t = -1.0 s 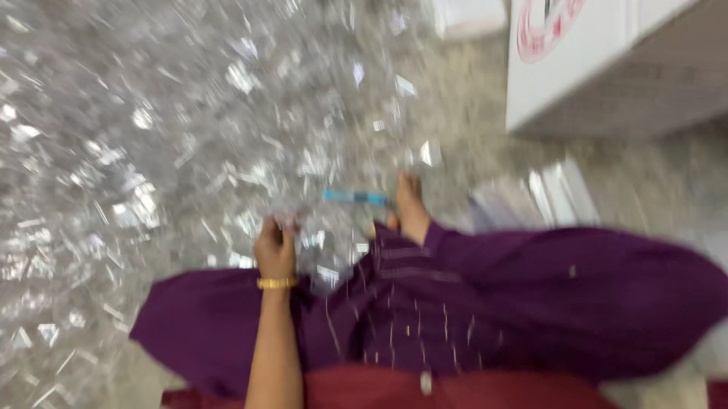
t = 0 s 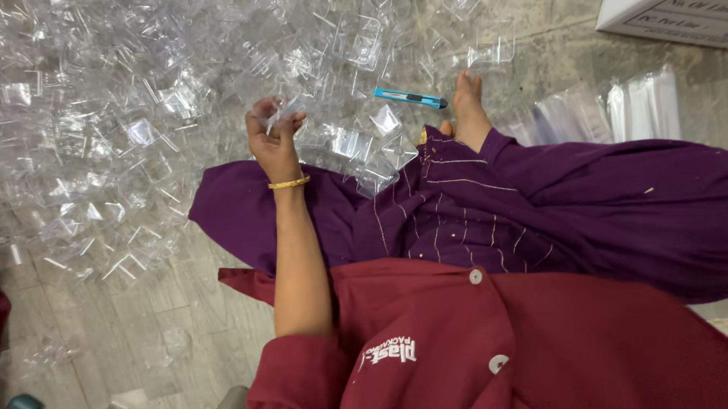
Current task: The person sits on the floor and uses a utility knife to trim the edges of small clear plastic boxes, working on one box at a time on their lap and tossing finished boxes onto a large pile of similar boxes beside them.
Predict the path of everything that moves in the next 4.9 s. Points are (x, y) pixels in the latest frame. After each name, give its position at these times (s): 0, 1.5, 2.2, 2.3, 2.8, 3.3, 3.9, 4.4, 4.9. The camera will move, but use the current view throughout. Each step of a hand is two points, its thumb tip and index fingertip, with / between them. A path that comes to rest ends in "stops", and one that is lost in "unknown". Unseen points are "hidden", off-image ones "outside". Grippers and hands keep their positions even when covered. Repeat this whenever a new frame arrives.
blue utility knife: (409, 98) (426, 89) (394, 81) (385, 67) (341, 46) (392, 35) (381, 68) (383, 73) (431, 50)
small clear plastic box: (280, 114) (292, 118) (331, 105) (328, 107) (326, 100) (319, 117) (348, 110) (352, 114) (389, 67)
left hand: (287, 114)/(273, 102) (318, 112)/(307, 105) (345, 108)/(344, 96) (340, 107)/(338, 96) (333, 113)/(315, 82) (333, 130)/(302, 91) (348, 132)/(323, 85) (347, 136)/(316, 102) (176, 210)/(161, 204)
right hand: (451, 99)/(465, 68) (432, 102)/(435, 72) (394, 103)/(401, 91) (383, 80)/(389, 66) (349, 56)/(343, 7) (383, 47)/(381, 45) (360, 90)/(351, 69) (376, 94)/(362, 71) (410, 62)/(401, 37)

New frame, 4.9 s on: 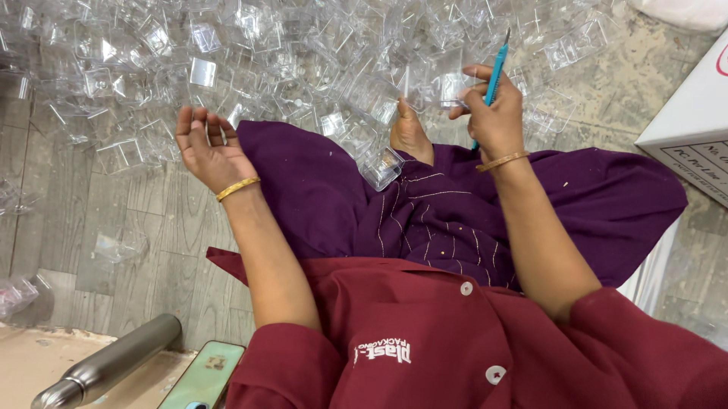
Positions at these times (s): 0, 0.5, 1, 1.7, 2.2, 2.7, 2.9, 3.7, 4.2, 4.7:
blue utility knife: (493, 87) (518, 92) (481, 100) (453, 112) (446, 126) (462, 92) (462, 82) (414, 152) (444, 124) (458, 122)
small clear plastic box: (446, 89) (475, 82) (429, 95) (405, 116) (383, 100) (391, 106) (404, 85) (390, 91) (404, 92) (408, 94)
left hand: (199, 121)/(188, 110) (290, 103)/(290, 91) (410, 119)/(400, 73) (377, 86)/(394, 85) (351, 71)/(370, 75) (360, 69)/(381, 72) (360, 76)/(378, 60) (368, 66)/(380, 60) (378, 63)/(390, 49) (379, 71)/(405, 74)
right hand: (466, 92)/(468, 69) (489, 95)/(495, 72) (457, 109)/(460, 85) (430, 122)/(428, 92) (434, 127)/(429, 137) (436, 99)/(436, 83) (428, 92)/(431, 70) (426, 142)/(423, 147) (433, 110)/(422, 95) (445, 126)/(447, 121)

